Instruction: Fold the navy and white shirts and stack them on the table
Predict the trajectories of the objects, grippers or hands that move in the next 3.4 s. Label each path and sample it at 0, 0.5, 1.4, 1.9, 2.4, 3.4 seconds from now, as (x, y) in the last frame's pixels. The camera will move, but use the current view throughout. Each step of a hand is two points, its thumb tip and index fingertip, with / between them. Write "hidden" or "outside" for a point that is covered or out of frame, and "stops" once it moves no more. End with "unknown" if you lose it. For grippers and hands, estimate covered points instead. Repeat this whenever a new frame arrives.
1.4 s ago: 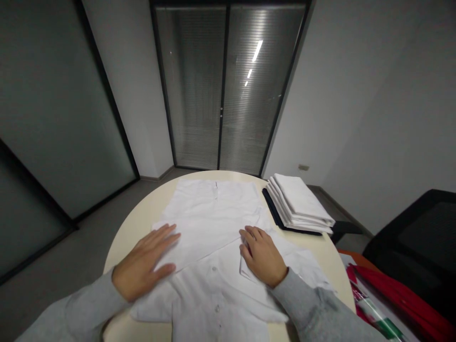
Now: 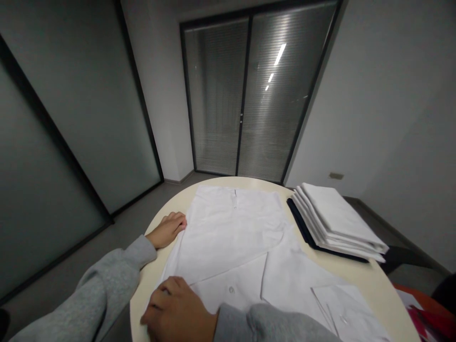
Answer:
left hand: (186, 225)/(184, 228) (191, 221)/(194, 213) (193, 214)/(197, 206) (192, 214)/(195, 206) (194, 215)/(195, 207) outside
right hand: (141, 332)/(148, 319) (138, 338)/(140, 320) (271, 229)/(273, 228) (334, 307)/(324, 281) outside (425, 270)/(413, 243)

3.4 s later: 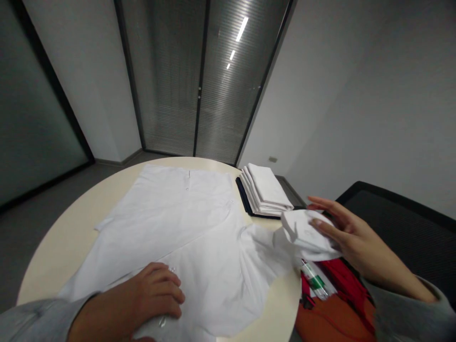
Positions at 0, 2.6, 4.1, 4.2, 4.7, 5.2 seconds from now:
left hand: outside/(186, 328) (130, 204)/(140, 195) (131, 201)/(136, 183) (132, 201)/(137, 184) (133, 201)/(137, 184) (133, 196)/(139, 188)
right hand: (309, 219)/(306, 202) (259, 287)/(253, 282) (262, 308)/(251, 295) (249, 280)/(241, 256) (237, 231)/(233, 226) (244, 237)/(236, 229)

